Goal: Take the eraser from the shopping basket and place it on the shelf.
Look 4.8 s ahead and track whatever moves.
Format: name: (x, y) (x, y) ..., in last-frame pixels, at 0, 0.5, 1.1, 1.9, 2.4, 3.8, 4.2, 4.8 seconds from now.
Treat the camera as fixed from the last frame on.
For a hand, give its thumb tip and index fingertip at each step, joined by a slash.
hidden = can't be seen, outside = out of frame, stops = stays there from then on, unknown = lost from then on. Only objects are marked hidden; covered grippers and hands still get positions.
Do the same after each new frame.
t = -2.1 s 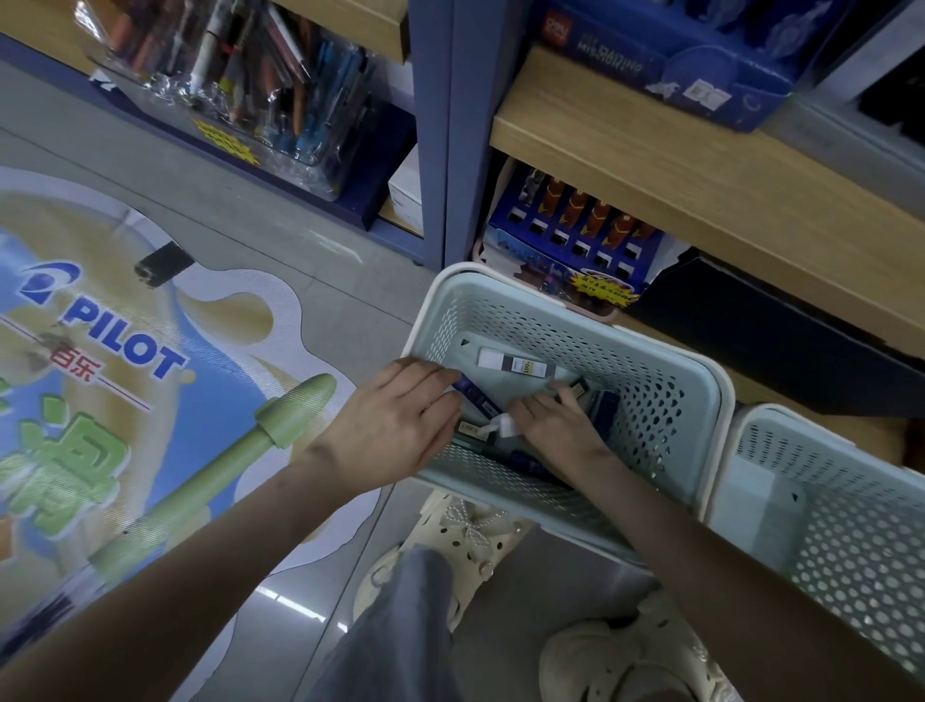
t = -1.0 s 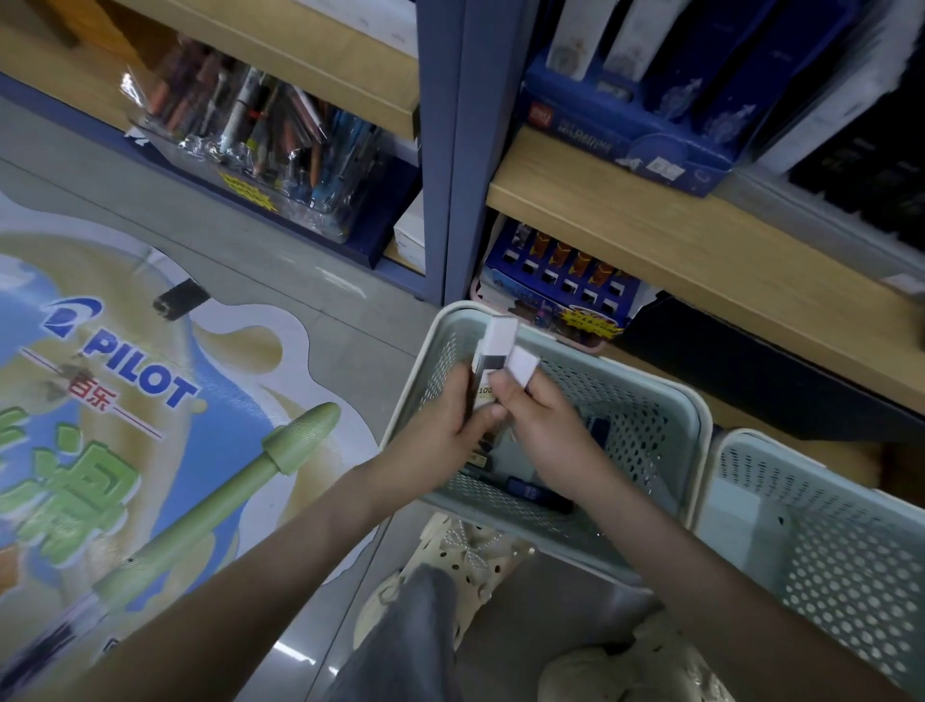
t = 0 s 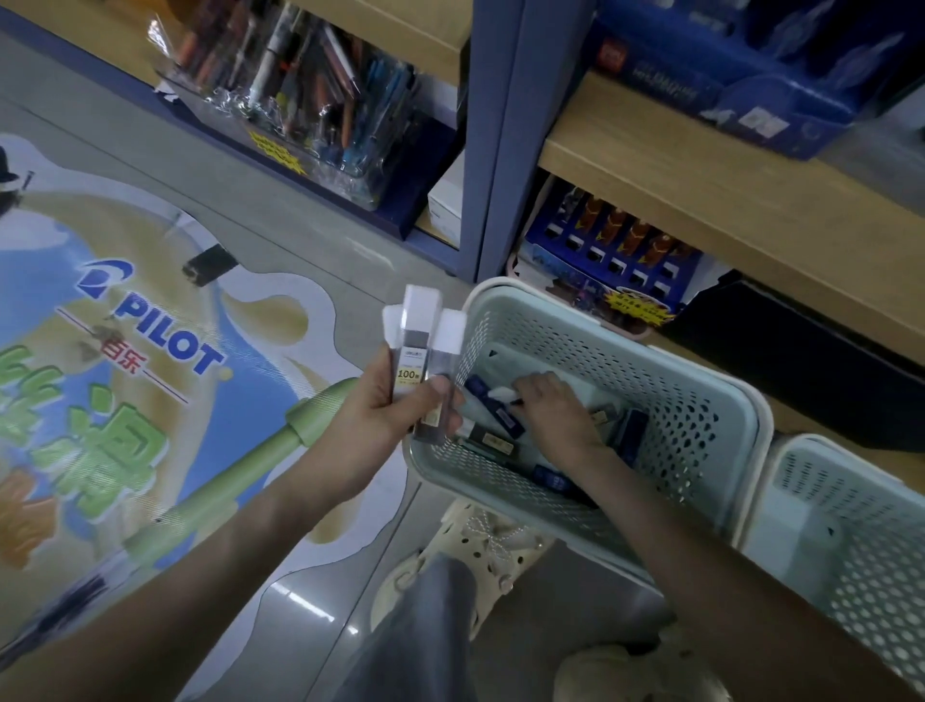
white-capped lead case with yellow label: (488, 439) (491, 430) (493, 420) outside hidden hidden hidden hidden
white-capped lead case with yellow label: (441, 369) (424, 359) (436, 363) hidden hidden hidden hidden hidden
white-capped lead case with yellow label: (504, 395) hidden hidden (846, 245) hidden hidden hidden hidden
white-capped lead case with yellow label: (413, 347) (394, 356) (406, 363) (700, 148) hidden hidden hidden hidden
white-capped lead case with yellow label: (393, 330) (366, 338) (381, 348) (686, 65) hidden hidden hidden hidden
left hand: (446, 381)/(446, 366) (436, 392)/(422, 356) (442, 392)/(431, 360) unknown
right hand: (523, 427)/(522, 403) (494, 442)/(458, 418) (545, 448)/(519, 406) outside unknown

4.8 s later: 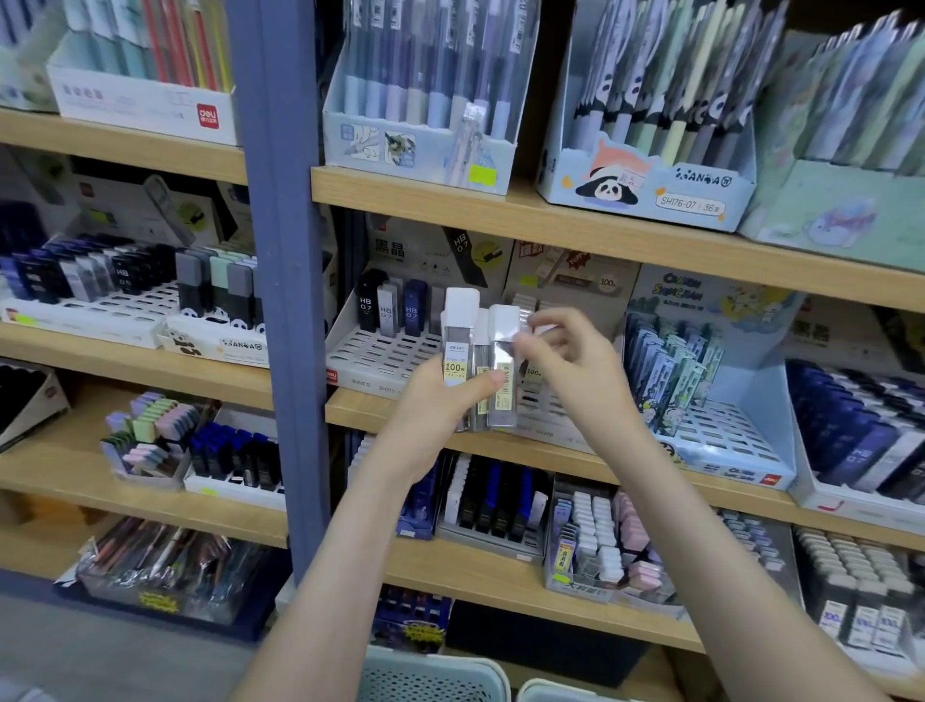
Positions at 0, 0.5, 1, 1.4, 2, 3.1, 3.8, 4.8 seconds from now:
white-capped lead case with yellow label: (503, 365) (571, 344) (550, 350) (538, 352) (541, 350) (541, 350) (541, 350) hidden
white-capped lead case with yellow label: (481, 368) (471, 368) (470, 374) (473, 373) (499, 388) (595, 344) (550, 351) hidden
white-capped lead case with yellow label: (458, 349) (447, 349) (444, 355) (447, 356) (473, 367) (484, 367) (474, 370) (521, 388)
white-capped lead case with yellow label: hidden hidden hidden hidden hidden (469, 356) (455, 351) (503, 370)
left hand: (503, 373)/(506, 354) (486, 368)/(490, 355) (485, 373)/(489, 362) (489, 375)/(493, 364) (516, 390)/(522, 373) (507, 381)/(492, 399) (473, 356)/(482, 383) (503, 374)/(532, 402)
right hand: (514, 334)/(523, 320) (570, 335)/(558, 333) (571, 336)/(545, 295) (549, 343)/(541, 310) (532, 345)/(538, 309) (594, 338)/(608, 316) (554, 353)/(557, 305) (528, 364)/(527, 357)

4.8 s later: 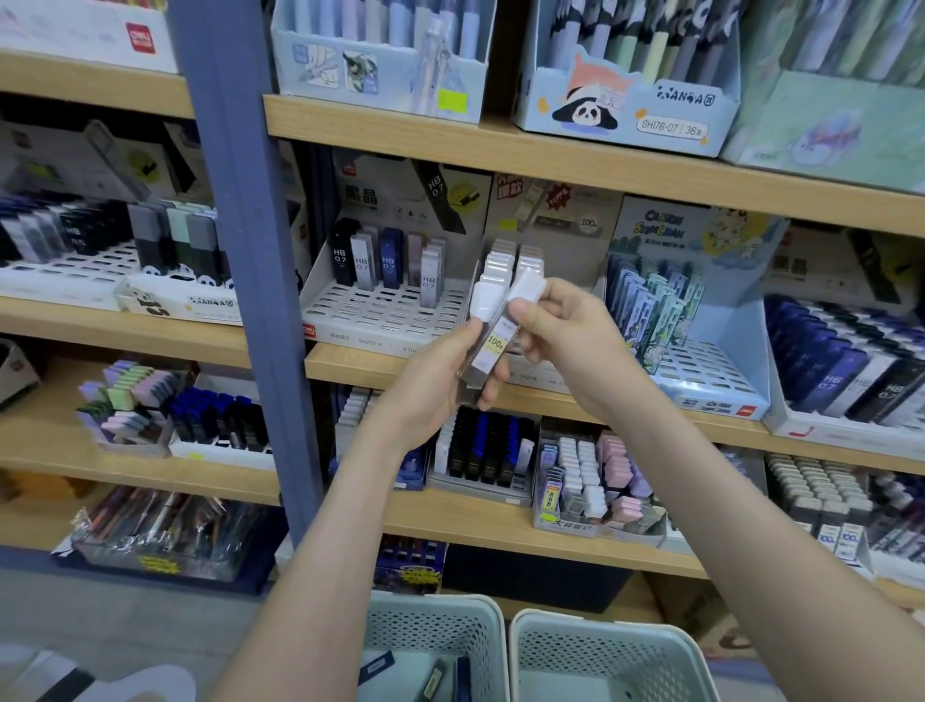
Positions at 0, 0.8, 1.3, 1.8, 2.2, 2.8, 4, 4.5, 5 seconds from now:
white-capped lead case with yellow label: (502, 330) (534, 303) (521, 308) (528, 281) (528, 281) hidden hidden hidden hidden
white-capped lead case with yellow label: (483, 313) (443, 324) (462, 347) (517, 314) (540, 300) (529, 311) (521, 301) (543, 299) hidden
left hand: (484, 317)/(514, 344) (463, 315)/(470, 336) (446, 302)/(490, 351) (520, 338)/(527, 310) (492, 342)/(483, 273) (492, 347)/(489, 272) (492, 346)/(496, 273) (365, 571)/(376, 535) (327, 684)/(329, 665)
right hand: (509, 305)/(507, 299) (534, 285)/(543, 282) (522, 306)/(527, 272) (504, 312)/(509, 305) (563, 277)/(549, 255) (539, 282)/(534, 258) (526, 328)/(516, 278) (432, 590)/(421, 540) outside

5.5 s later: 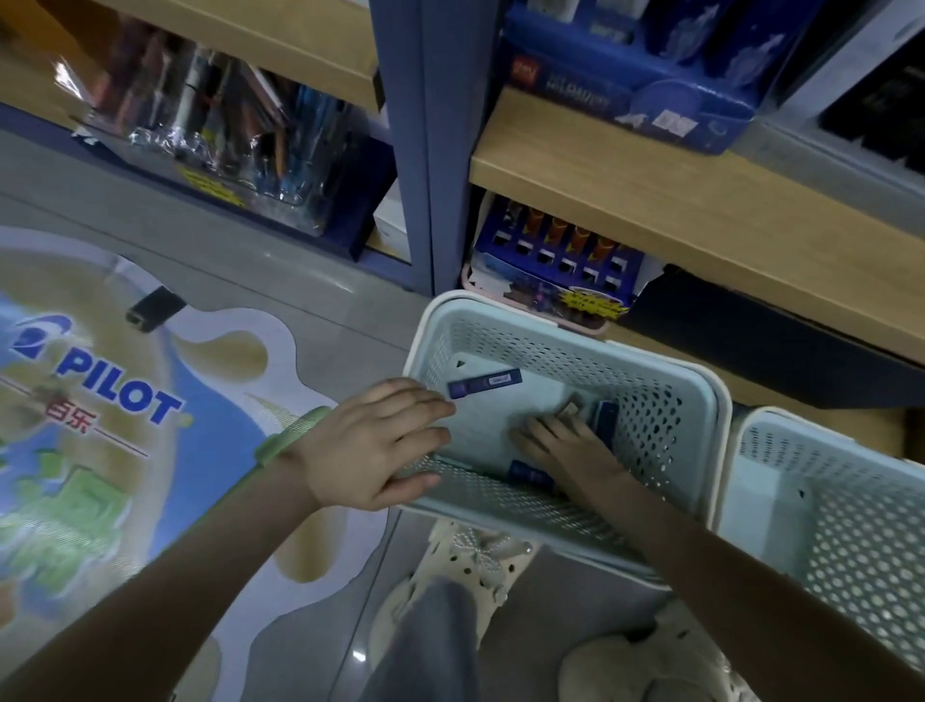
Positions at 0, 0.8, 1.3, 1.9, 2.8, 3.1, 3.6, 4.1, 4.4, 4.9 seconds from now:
white-capped lead case with yellow label: (568, 411) (520, 423) (504, 442) (509, 418) (417, 386) (346, 342) (387, 363) (399, 371) (400, 372) (500, 258)
dark blue lead case: (530, 475) (530, 475) (519, 464) (520, 436) (432, 397) (373, 390) (390, 399) (395, 404) (395, 405) (497, 346)
dark blue lead case: (484, 382) (484, 382) (484, 382) (484, 382) (484, 382) (484, 382) (484, 382) (468, 385) (471, 399) (608, 348)
light teal cartoon-printed lead case: hidden (455, 462) (455, 462) (455, 462) (455, 462) (455, 462) (464, 444) (467, 396) (468, 406) (889, 426)
left hand: (447, 456)/(441, 427) (435, 429)/(431, 422) (429, 425)/(428, 420) (430, 424)/(430, 421) (452, 395)/(467, 370) (387, 368)/(425, 383) (417, 378)/(434, 395) (424, 384)/(441, 396) (422, 391)/(439, 403) (548, 334)/(550, 342)
right hand: (576, 506)/(537, 449) (554, 436)/(527, 410) (542, 459)/(521, 430) (535, 451)/(526, 419) (439, 402)/(426, 363) (479, 448)/(459, 407) (499, 456)/(471, 410) (512, 405)/(486, 364) (533, 435)/(506, 403) (620, 359)/(647, 338)

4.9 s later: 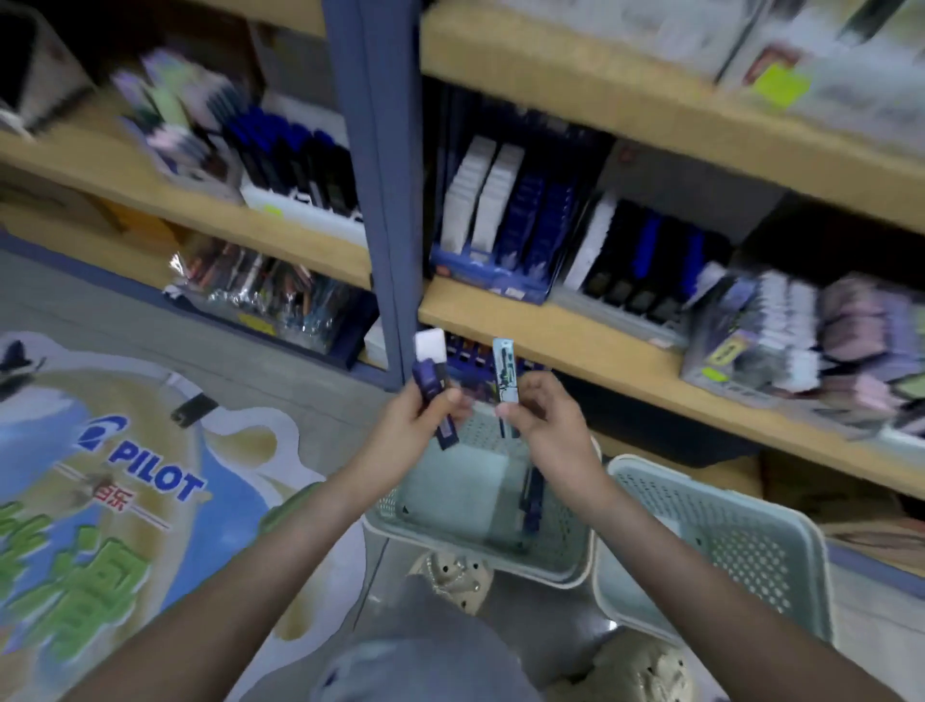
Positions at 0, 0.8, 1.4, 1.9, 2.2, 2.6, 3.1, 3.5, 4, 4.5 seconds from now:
white-capped lead case with yellow label: (431, 352) outside outside outside outside outside outside outside outside outside
dark blue lead case: (435, 402) outside outside outside outside outside outside outside outside outside
dark blue lead case: (484, 394) outside outside outside outside outside outside outside outside outside
light teal cartoon-printed lead case: (506, 382) hidden outside outside outside outside outside outside outside outside
left hand: (456, 389)/(459, 394) outside outside outside outside outside outside outside outside outside
right hand: (497, 403)/(508, 390) outside outside outside outside outside outside outside outside outside

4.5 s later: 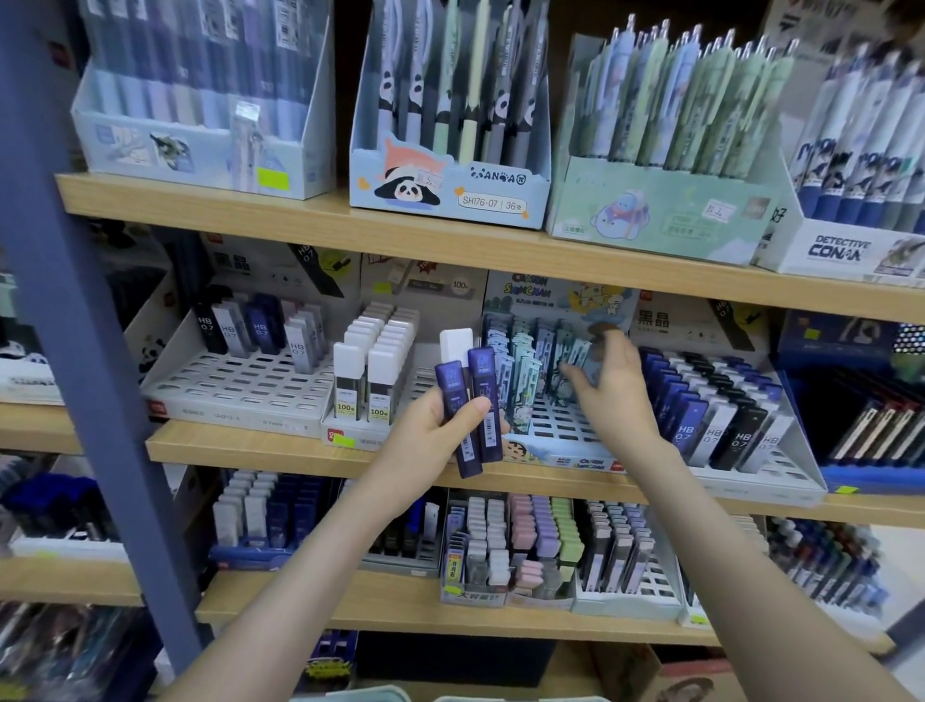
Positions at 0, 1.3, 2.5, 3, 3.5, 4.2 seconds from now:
white-capped lead case with yellow label: (457, 349) (609, 388) (703, 373) (705, 376) (774, 408) (754, 425)
dark blue lead case: (460, 418) (597, 458) (705, 439) (708, 443) (779, 457) (839, 448)
dark blue lead case: (486, 404) (709, 438) (790, 422) (763, 420) hidden hidden
left hand: (482, 399)/(495, 396) (630, 451)/(632, 467) (728, 428)/(735, 438) (731, 432)/(736, 440) (789, 475)/(771, 464) (799, 482)/(781, 460)
right hand: (567, 361)/(587, 332) (718, 412)/(717, 423) (805, 404)/(785, 397) (782, 412)/(762, 385) (772, 454)/(793, 458) (844, 435)/(830, 422)

